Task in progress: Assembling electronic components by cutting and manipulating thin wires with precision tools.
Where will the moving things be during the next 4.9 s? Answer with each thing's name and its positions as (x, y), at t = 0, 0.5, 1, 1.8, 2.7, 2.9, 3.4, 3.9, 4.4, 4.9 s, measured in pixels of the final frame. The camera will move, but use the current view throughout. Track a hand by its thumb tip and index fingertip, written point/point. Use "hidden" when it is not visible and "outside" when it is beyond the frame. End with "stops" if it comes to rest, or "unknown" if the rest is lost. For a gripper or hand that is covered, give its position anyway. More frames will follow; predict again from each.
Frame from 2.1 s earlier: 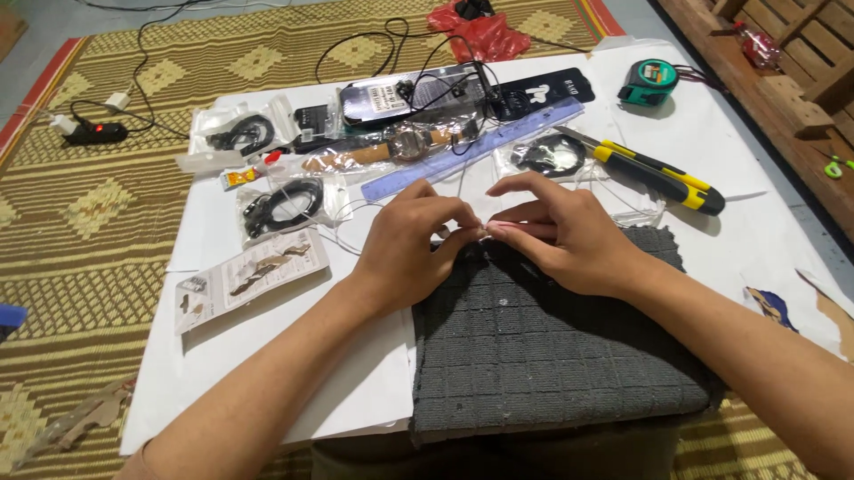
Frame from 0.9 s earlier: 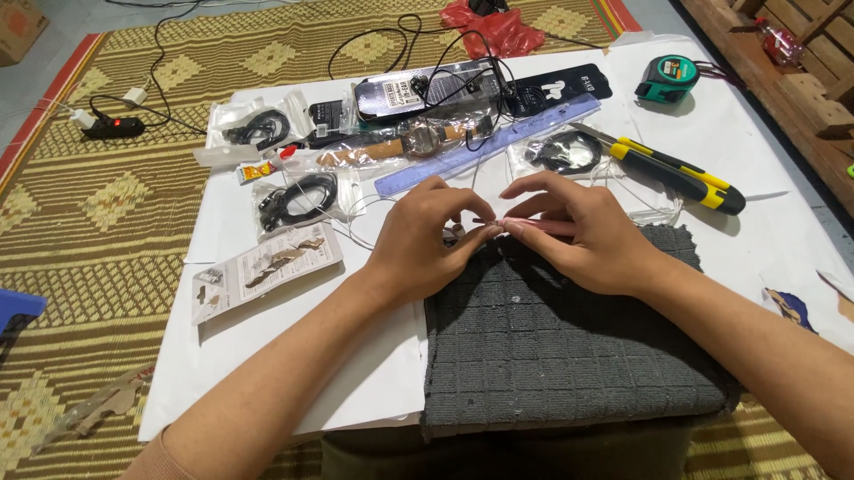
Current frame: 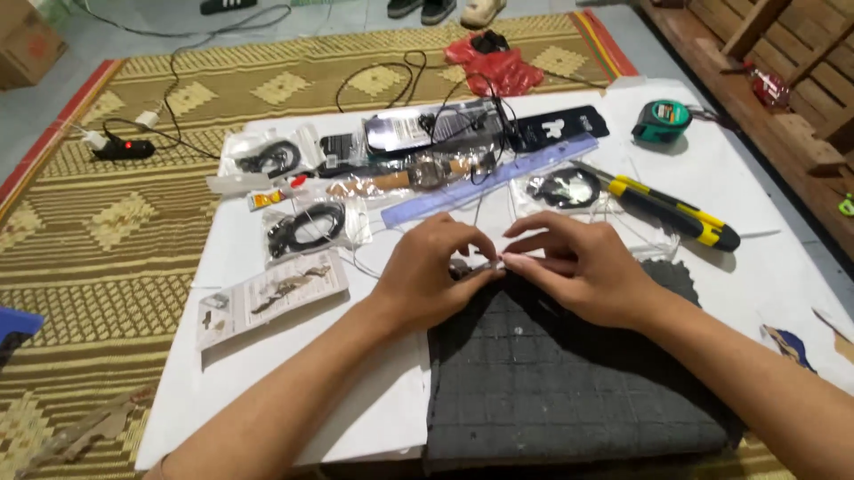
pink precision tool: (534, 261) (534, 259) (528, 254) (525, 251) (519, 255) (520, 253) stops
left hand: (492, 277)/(490, 259) (485, 268)/(490, 251) (499, 269)/(494, 225) (490, 259)/(476, 183) (491, 256)/(470, 183) (491, 256)/(472, 185) (491, 253)/(476, 183) (484, 255)/(471, 182) (485, 253)/(472, 183) (489, 262)/(485, 204)

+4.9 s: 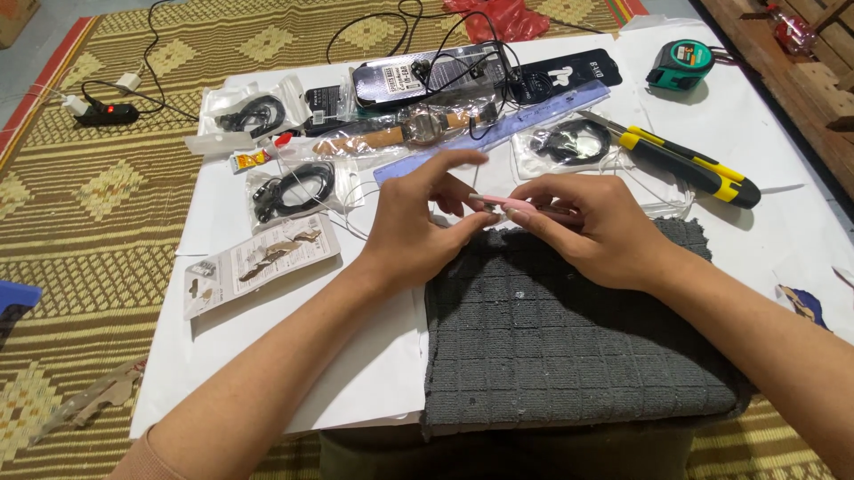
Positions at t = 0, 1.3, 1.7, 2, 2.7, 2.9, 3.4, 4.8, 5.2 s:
left hand: (490, 222)/(485, 159) (494, 219)/(493, 187) (497, 222)/(490, 169) (497, 218)/(494, 178) (498, 220)/(492, 178) (498, 215)/(489, 179) (500, 215)/(491, 182) (494, 219)/(491, 200) (496, 220)/(490, 200)

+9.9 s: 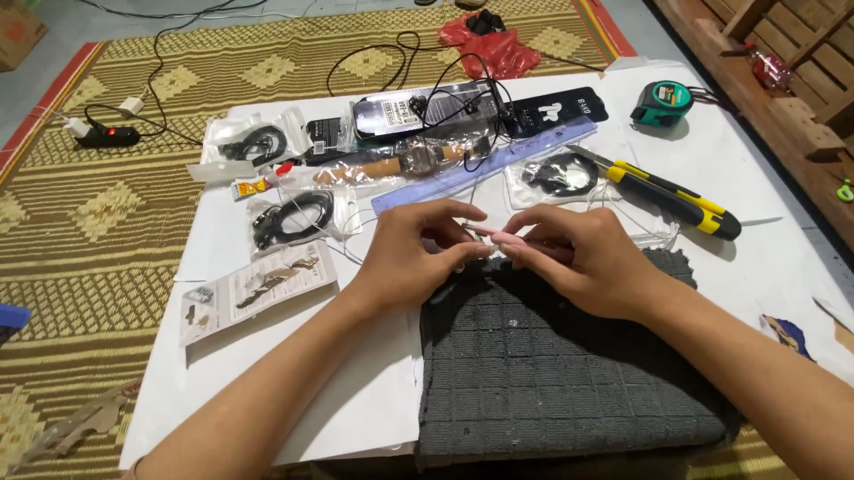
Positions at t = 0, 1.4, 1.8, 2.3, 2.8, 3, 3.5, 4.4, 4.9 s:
left hand: (485, 253)/(485, 220) (483, 253)/(484, 206) (483, 250)/(487, 216) (482, 250)/(481, 198) (484, 249)/(479, 197) (486, 254)/(484, 200) (477, 249)/(481, 192) stops

